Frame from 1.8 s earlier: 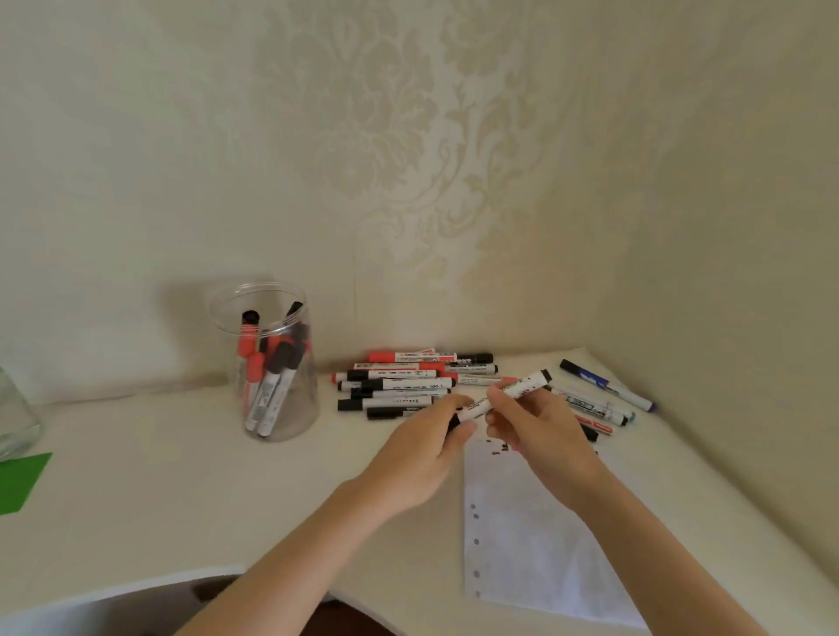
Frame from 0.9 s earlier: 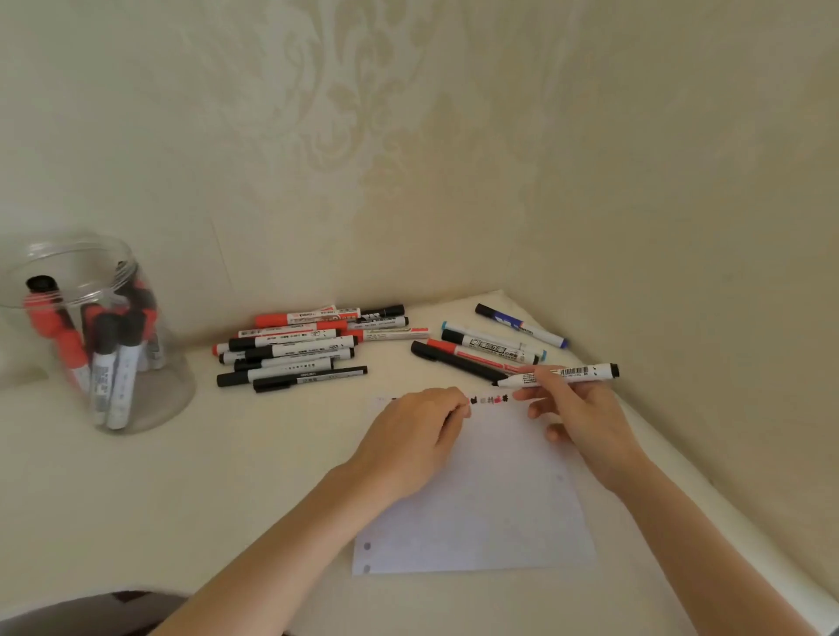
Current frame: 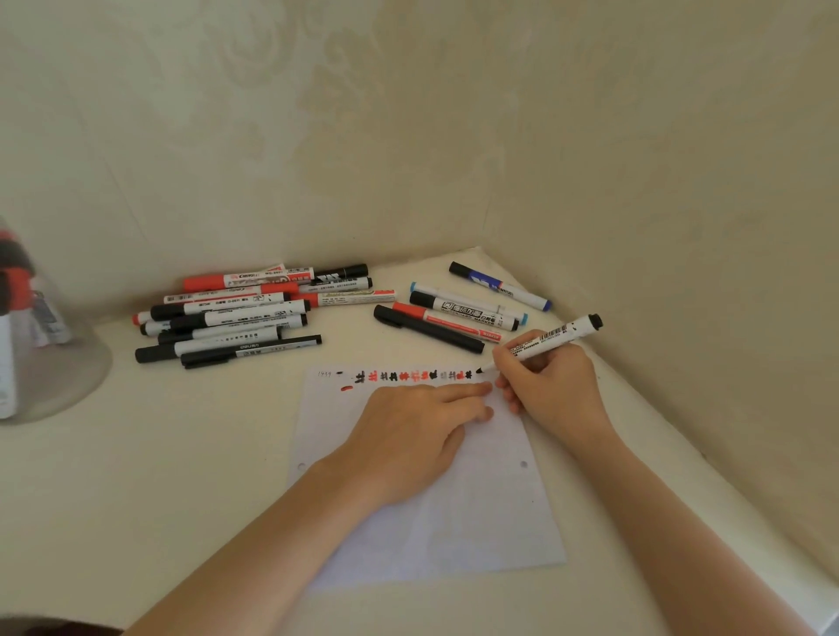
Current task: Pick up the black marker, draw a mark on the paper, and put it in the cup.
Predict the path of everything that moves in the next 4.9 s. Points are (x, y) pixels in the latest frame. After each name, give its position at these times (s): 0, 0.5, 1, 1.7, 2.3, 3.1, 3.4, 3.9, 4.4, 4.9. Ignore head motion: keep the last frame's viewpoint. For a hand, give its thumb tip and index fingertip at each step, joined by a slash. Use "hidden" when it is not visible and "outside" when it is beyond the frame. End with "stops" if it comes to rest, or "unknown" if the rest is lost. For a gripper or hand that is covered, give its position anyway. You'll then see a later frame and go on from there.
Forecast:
white marker with black cap: (541, 344) (542, 343) (541, 345) (552, 325) (360, 357) (261, 387) (75, 334) outside outside outside
left hand: (458, 416)/(488, 418) (458, 416)/(485, 418) (458, 416)/(485, 418) (374, 354)/(402, 350) (231, 426)/(221, 398) (162, 425)/(145, 396) outside outside outside (221, 365)/(227, 333)
right hand: (499, 347)/(499, 363) (499, 348)/(502, 364) (497, 350)/(499, 367) (512, 306)/(493, 324) (281, 353)/(271, 393) (154, 378)/(141, 416) outside (85, 344)/(94, 345) (241, 343)/(237, 330) (283, 343)/(273, 333)

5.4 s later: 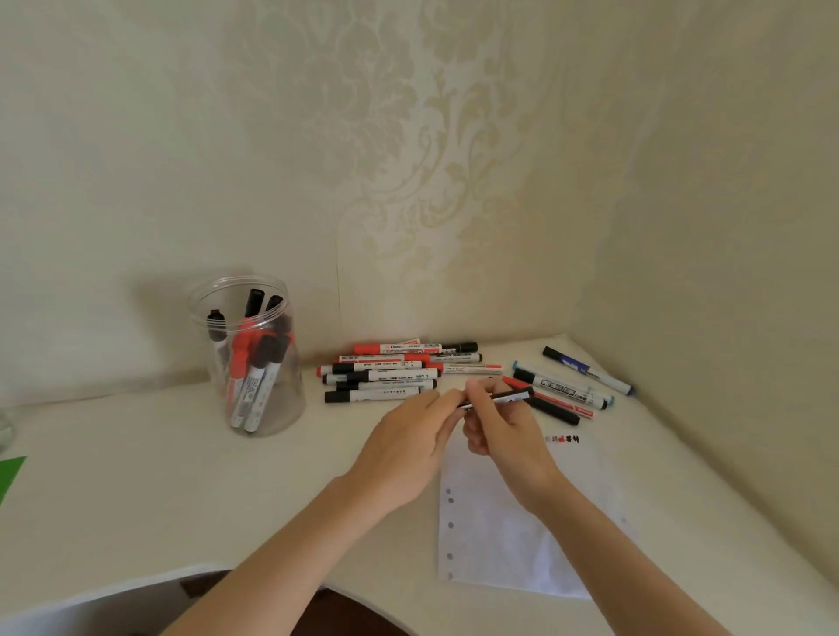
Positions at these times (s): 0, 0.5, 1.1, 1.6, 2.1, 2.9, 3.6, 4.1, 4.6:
thin black marker: (488, 400) (596, 428) (664, 428) (619, 417) (620, 420) (619, 422) (638, 417) (560, 437) (506, 433)
left hand: (460, 408)/(471, 403) (495, 446)/(480, 427) (574, 470)/(595, 454) (560, 481)/(577, 480) (558, 481)/(570, 484) (559, 483)/(572, 485) (520, 432)/(541, 441) (473, 446)/(489, 434) (458, 439)/(472, 424)
right hand: (467, 381)/(460, 411) (592, 405)/(557, 416) (627, 414)/(624, 427) (576, 415)/(585, 435) (579, 424)/(587, 438) (582, 427)/(589, 440) (607, 396)/(585, 412) (529, 419)/(522, 434) (483, 418)/(485, 441)

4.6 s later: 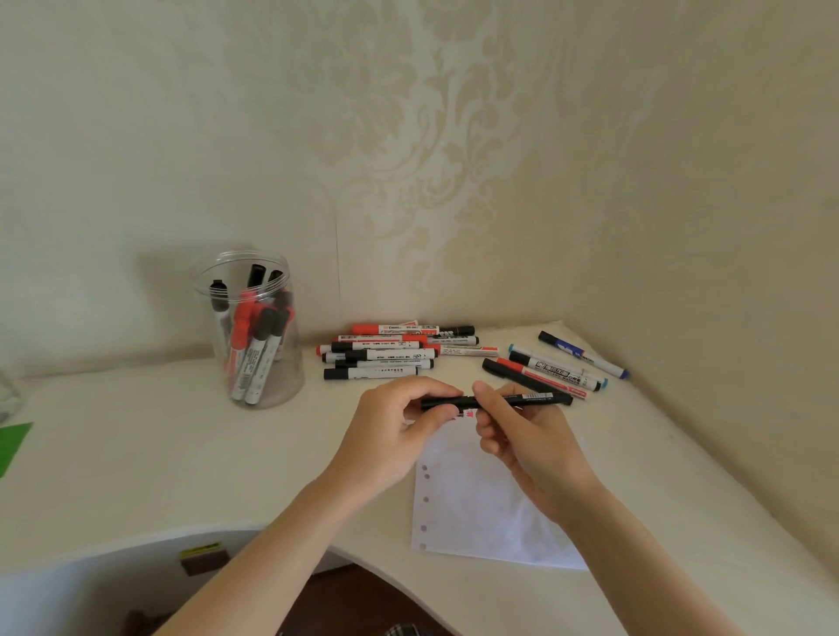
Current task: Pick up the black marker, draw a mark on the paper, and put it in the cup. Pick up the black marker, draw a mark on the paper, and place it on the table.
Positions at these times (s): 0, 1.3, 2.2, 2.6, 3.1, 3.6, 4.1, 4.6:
thin black marker: (496, 400) (216, 281) (237, 295) stops
white marker with dark cap: (371, 374) (371, 374) (435, 378) (474, 405) (599, 388) (614, 402) stops
left hand: (449, 406)/(463, 391) (230, 247)/(231, 225) (416, 380)/(421, 364) (454, 416)/(452, 398) (510, 416)/(500, 422) (551, 451)/(567, 453) stops
right hand: (473, 385)/(475, 407) (372, 376)/(371, 356) (439, 363)/(448, 369) (459, 387)/(461, 409) (578, 364)/(563, 376) (576, 385)/(587, 414) (576, 394)/(583, 419) (574, 397)/(580, 417)

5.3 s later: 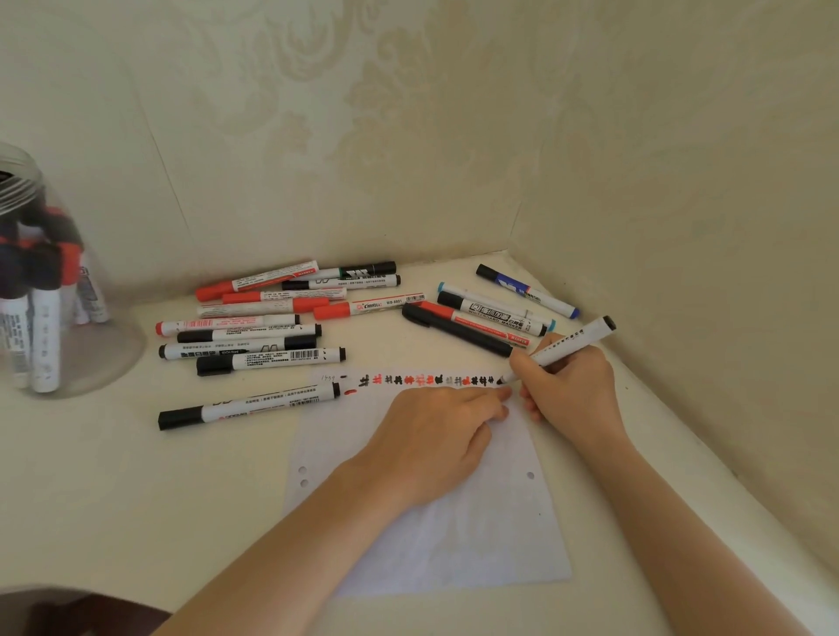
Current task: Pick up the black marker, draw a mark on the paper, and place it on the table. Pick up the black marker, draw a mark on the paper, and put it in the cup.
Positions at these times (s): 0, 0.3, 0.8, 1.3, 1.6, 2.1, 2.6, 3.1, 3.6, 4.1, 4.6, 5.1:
white marker with dark cap: (561, 349) (561, 348) (548, 357) (547, 371) (510, 379) (488, 387) (430, 346) (457, 331) (447, 347) stops
long white marker with black cap: (249, 405) (249, 405) (249, 405) (249, 405) (249, 405) (249, 405) (249, 405) (260, 400) (450, 402) (486, 428) (601, 369) (579, 343)
left hand: (484, 418)/(505, 417) (484, 418)/(503, 415) (439, 378)/(471, 386) (457, 391)/(464, 372) (462, 401)/(467, 380) (452, 414)/(447, 388) (334, 395)/(331, 345) (254, 413)/(257, 393) (418, 425)/(426, 401) (450, 435)/(463, 450) (422, 404)/(413, 402) (505, 424)/(507, 421)
right hand: (518, 353)/(523, 376) (520, 357)/(529, 377) (527, 324)/(498, 355) (515, 347)/(504, 389) (488, 357)/(471, 390) (459, 365)/(453, 397) (452, 353)/(447, 340) (474, 339)/(480, 320) (427, 371)/(400, 392) (454, 397)/(461, 436) (568, 342)/(536, 351) (529, 330)/(540, 370)

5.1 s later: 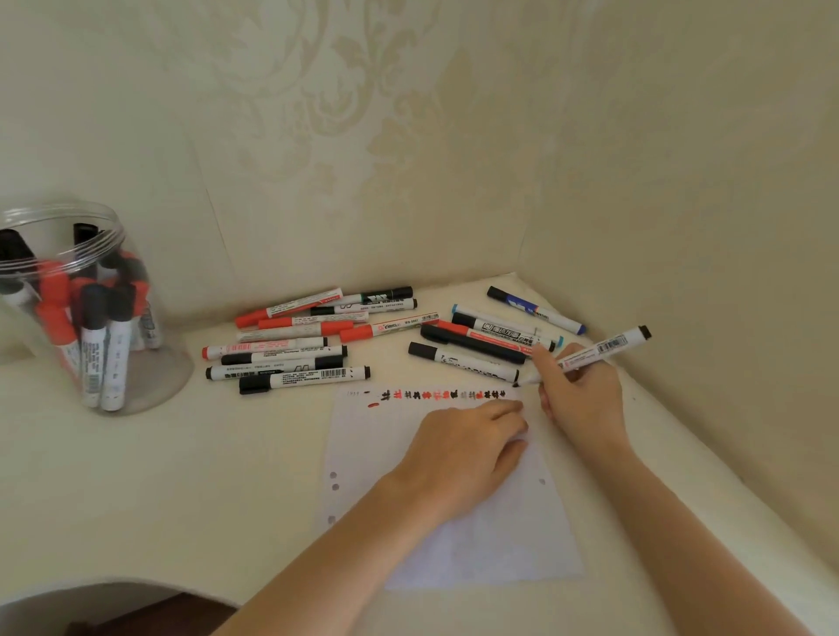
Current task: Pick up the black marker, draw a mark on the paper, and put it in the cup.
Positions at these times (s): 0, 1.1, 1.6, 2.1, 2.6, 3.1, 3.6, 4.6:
long white marker with black cap: (583, 357) (567, 363) (571, 362) (592, 360) (510, 404) (443, 415) (410, 417) (201, 346)
left hand: (519, 433)/(521, 431) (512, 436)/(517, 437) (513, 438)/(517, 436) (474, 402)/(486, 382) (392, 435)/(393, 404) (358, 447)/(360, 419) (343, 435)/(346, 416) (150, 339)/(156, 326)
right hand: (537, 346)/(549, 383) (522, 365)/(534, 386) (528, 366)/(534, 386) (546, 342)/(549, 367) (464, 391)/(458, 409) (402, 403)/(401, 430) (365, 400)/(356, 431) (312, 402)/(322, 376)

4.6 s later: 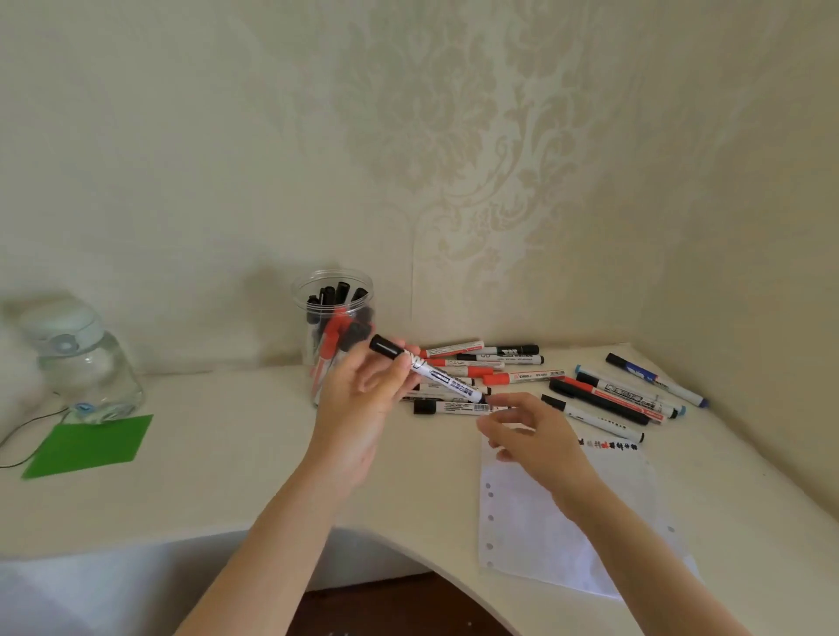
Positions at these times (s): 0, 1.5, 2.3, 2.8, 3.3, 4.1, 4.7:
long white marker with black cap: (426, 368) (318, 303) stops
black-capped white marker with barcode: (459, 408) (508, 393) (578, 432) (557, 408) (548, 417) stops
white sheet of paper: (574, 509) (574, 509) (574, 509) (592, 494) stops
left hand: (409, 360)/(407, 352) (488, 403)/(494, 394) (527, 441)/(514, 426) (531, 491)/(510, 465) (523, 490)/(497, 464) stops
right hand: (479, 421)/(484, 403) (486, 380)/(497, 417) (550, 412)/(563, 435) (518, 396)/(532, 418) (511, 415)/(521, 438) stops

